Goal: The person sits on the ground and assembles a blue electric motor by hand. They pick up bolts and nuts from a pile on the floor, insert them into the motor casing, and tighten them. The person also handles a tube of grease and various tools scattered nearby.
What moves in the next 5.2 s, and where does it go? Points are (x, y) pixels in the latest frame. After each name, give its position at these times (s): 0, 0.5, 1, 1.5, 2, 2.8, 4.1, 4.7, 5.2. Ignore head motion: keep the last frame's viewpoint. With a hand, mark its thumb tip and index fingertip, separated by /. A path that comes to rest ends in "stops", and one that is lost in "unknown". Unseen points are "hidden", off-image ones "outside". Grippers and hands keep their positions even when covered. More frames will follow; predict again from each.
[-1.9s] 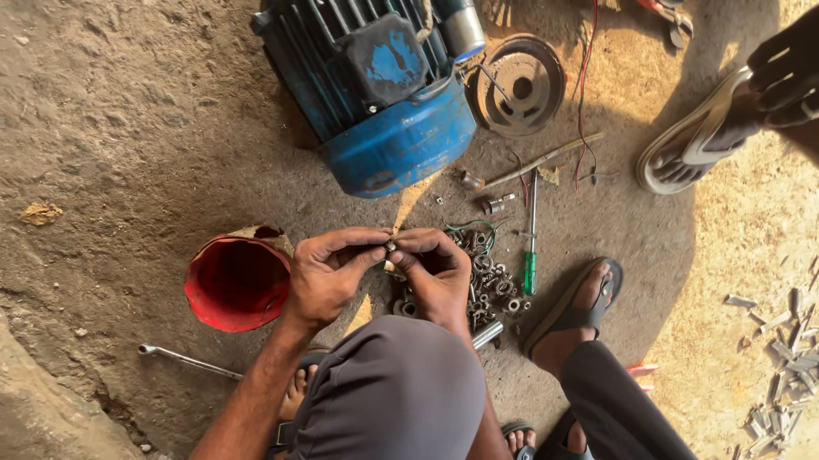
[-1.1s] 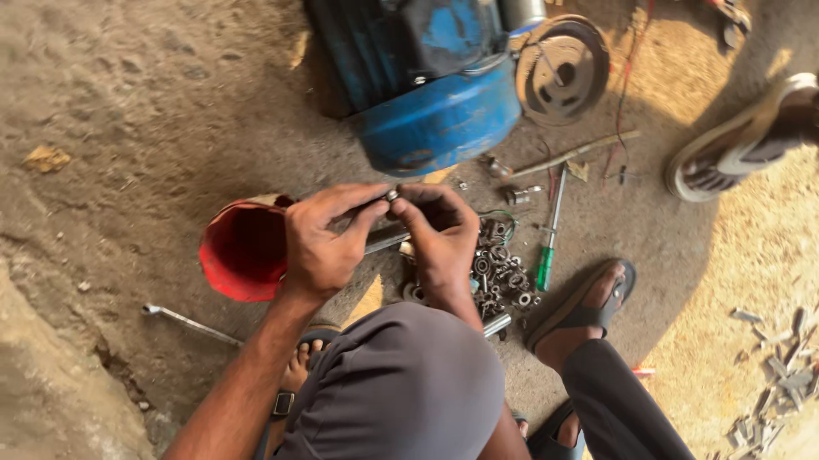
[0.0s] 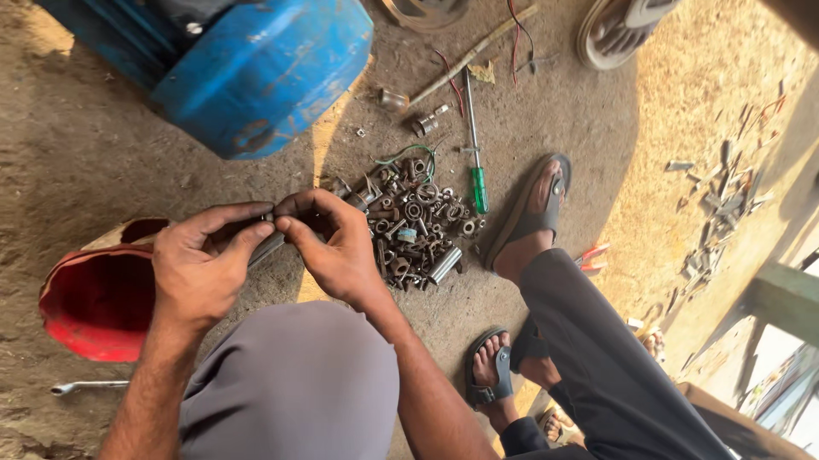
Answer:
small metal bolt: (269, 217) (297, 222) (292, 220) (291, 223) (301, 225) (301, 220) (333, 234) stops
small metal nut: hidden hidden hidden hidden hidden hidden (366, 249) (344, 236) (342, 233)
left hand: (265, 227)/(263, 208) (293, 228)/(292, 213) (291, 226)/(290, 213) (291, 231)/(289, 215) (301, 232)/(298, 218) (300, 227)/(299, 213) (330, 240)/(334, 227) stops
right hand: (284, 224)/(283, 216) (360, 207)/(356, 200) (366, 178)/(377, 136) (349, 212)/(361, 189) (367, 261)/(393, 244) (429, 255)/(431, 251) (365, 254)/(366, 252) (349, 240)/(349, 230) (345, 237)/(344, 229)

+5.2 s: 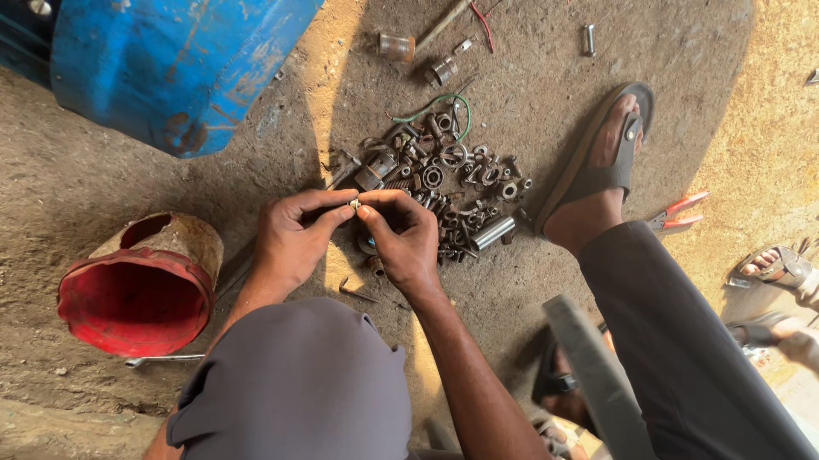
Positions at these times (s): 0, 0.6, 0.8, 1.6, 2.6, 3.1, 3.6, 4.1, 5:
small metal bolt: (353, 203) (339, 195) (324, 194) (183, 156) (110, 79) (93, 80) (98, 74) (81, 87) (58, 99)
small metal nut: (358, 204) (344, 196) (328, 193) (186, 155) hidden hidden hidden hidden hidden
left hand: (348, 210)/(351, 193) (336, 203)/(332, 182) (312, 208)/(305, 186) (180, 173)/(166, 147) (111, 92)/(95, 71) (96, 91)/(67, 69) (105, 89)/(79, 70) (88, 99)/(55, 81) (72, 115)/(48, 108)
right hand: (362, 209)/(362, 200) (357, 202)/(347, 190) (338, 199)/(332, 181) (225, 202)/(201, 152) (186, 125)/(44, 24) (252, 113)/(126, 15) (238, 117)/(103, 21) (243, 124)/(105, 33) (243, 122)/(94, 40)

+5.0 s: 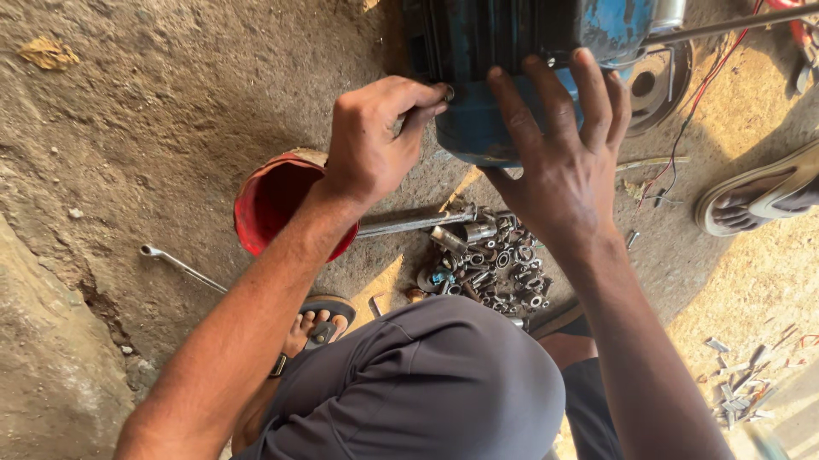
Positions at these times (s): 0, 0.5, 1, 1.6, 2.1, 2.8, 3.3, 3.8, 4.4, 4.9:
left hand: (439, 103)/(439, 93) (438, 98)/(438, 95) (442, 95)/(433, 97) (406, 100)/(407, 89) (421, 99)/(408, 89) (430, 95)/(412, 128) (438, 90)/(433, 126) (433, 83)/(438, 127) (439, 99)/(429, 80) (455, 100)/(444, 89)
right hand: (484, 169)/(498, 85) (480, 170)/(490, 76) (476, 165)/(489, 75) (470, 164)/(484, 75) (476, 164)/(483, 78) (479, 150)/(483, 80) (495, 147)/(489, 74) (486, 154)/(490, 76) (489, 163)/(494, 84) (491, 165)/(498, 73)

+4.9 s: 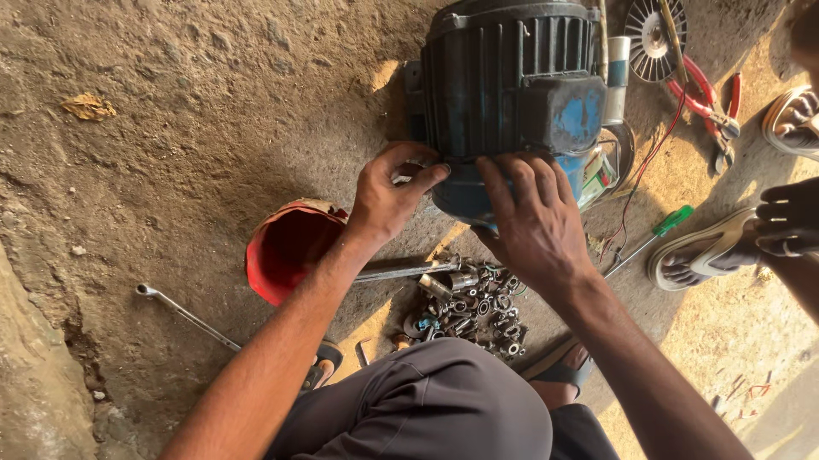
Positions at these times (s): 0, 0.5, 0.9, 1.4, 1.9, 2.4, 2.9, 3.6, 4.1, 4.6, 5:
small metal bolt: (440, 169) (444, 165) (443, 166) (440, 158) (442, 160) (445, 159) (430, 172) (441, 256) hidden hidden hidden
worn red plastic container: (293, 249) (293, 249) (293, 249) (293, 249) (293, 249) (293, 249) (293, 249) (293, 249) (293, 249) (313, 236) (186, 40)
left hand: (446, 173)/(437, 163) (439, 177)/(436, 160) (438, 180)/(436, 159) (434, 167)/(432, 150) (434, 162)/(434, 152) (436, 166)/(441, 152) (428, 177)/(424, 168) (434, 269)/(431, 256) (428, 240)/(418, 230) (294, 213)/(310, 191) (92, 42)/(72, 9)
right hand: (477, 228)/(484, 157) (476, 226)/(485, 154) (474, 226)/(488, 151) (471, 224)/(482, 144) (472, 226)/(482, 144) (473, 226)/(482, 143) (462, 226)/(476, 150) (437, 269)/(443, 257) (429, 247)/(433, 230) (523, 233)/(534, 218) (768, 154)/(784, 136)

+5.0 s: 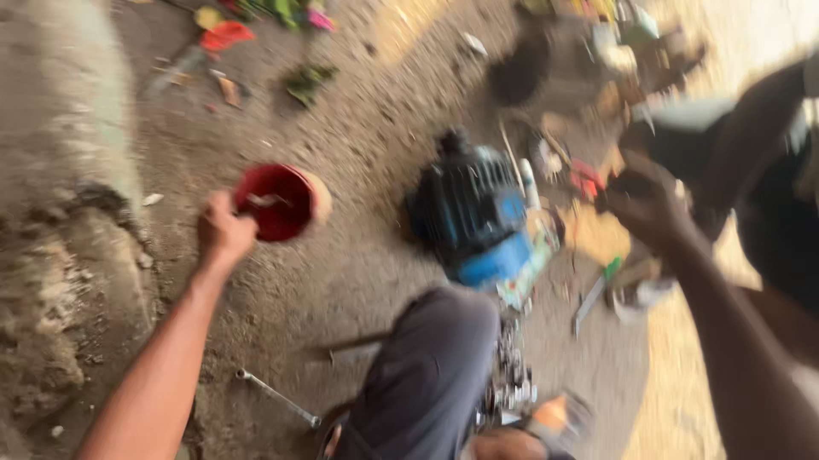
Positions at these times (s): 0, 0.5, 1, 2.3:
worn red plastic container: (282, 202) (296, 158) (287, 169) (287, 169)
left hand: (247, 211)/(236, 197) (342, 127)/(337, 97) (502, 164)/(497, 153) (500, 223)/(531, 192)
right hand: (596, 207)/(600, 199) (545, 199)/(551, 193) (520, 219)/(526, 217) (491, 298)/(497, 301)

